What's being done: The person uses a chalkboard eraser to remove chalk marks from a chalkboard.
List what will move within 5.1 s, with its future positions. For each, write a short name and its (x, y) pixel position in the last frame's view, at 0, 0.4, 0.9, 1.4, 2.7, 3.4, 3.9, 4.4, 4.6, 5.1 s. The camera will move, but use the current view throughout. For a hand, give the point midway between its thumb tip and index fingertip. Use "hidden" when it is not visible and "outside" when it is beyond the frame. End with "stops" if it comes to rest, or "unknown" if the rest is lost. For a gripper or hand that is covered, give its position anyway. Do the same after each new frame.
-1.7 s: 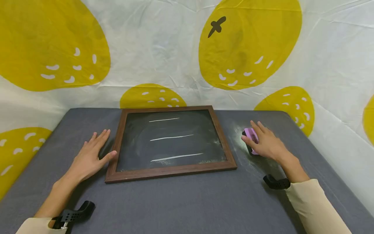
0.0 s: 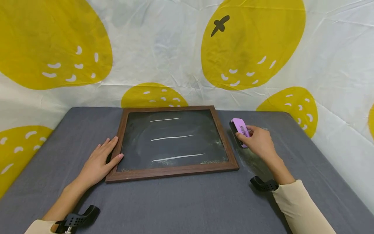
purple chalkboard eraser: (240, 131) (227, 121) (213, 116) (206, 114) (192, 116) (173, 115) (159, 116) (151, 118) (150, 120) (156, 121)
right hand: (247, 131) (235, 124) (219, 118) (212, 114) (197, 116) (178, 120) (165, 121) (157, 121) (156, 123) (163, 122)

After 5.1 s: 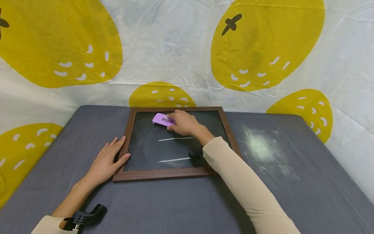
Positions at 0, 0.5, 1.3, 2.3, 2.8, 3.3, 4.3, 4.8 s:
purple chalkboard eraser: (163, 120) (181, 117) (200, 115) (187, 116) (173, 117) (158, 120) (200, 115) (208, 127)
right hand: (170, 122) (187, 118) (206, 119) (191, 120) (178, 121) (166, 123) (208, 121) (212, 129)

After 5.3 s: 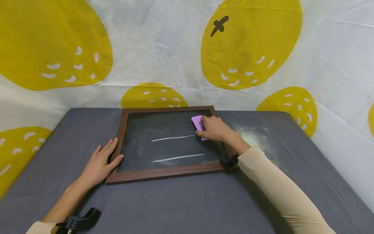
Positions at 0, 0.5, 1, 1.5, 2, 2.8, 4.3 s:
purple chalkboard eraser: (199, 126) (193, 128) (181, 129) (165, 130) (153, 132) (157, 133) (196, 128)
right hand: (203, 128) (197, 129) (185, 130) (168, 131) (156, 133) (162, 137) (198, 133)

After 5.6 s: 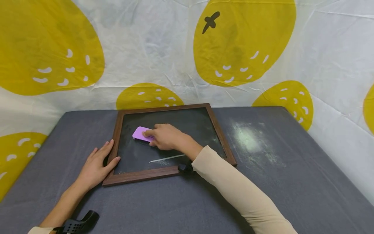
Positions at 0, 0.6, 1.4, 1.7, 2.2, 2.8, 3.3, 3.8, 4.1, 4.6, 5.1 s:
purple chalkboard eraser: (144, 135) (143, 144) (188, 134) (202, 136) (205, 139) (203, 140) (194, 142) (178, 143) (167, 144) (147, 145) (138, 151)
right hand: (150, 141) (151, 147) (194, 136) (206, 138) (207, 140) (204, 142) (196, 144) (179, 144) (168, 145) (149, 148) (142, 157)

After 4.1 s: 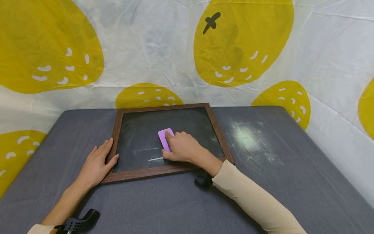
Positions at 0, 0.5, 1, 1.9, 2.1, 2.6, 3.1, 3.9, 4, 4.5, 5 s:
purple chalkboard eraser: (166, 140) (146, 142) (137, 147) (168, 150) (180, 147) (199, 140) (200, 142) (177, 142) (173, 143) (158, 144) (145, 145)
right hand: (167, 141) (148, 144) (141, 153) (175, 154) (187, 152) (204, 147) (202, 146) (177, 146) (174, 146) (159, 148) (146, 150)

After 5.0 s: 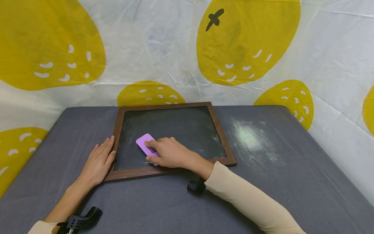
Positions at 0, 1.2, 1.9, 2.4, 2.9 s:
purple chalkboard eraser: (148, 147) (138, 155) (140, 158) (157, 156) (185, 146)
right hand: (149, 152) (144, 161) (149, 161) (166, 159) (190, 148)

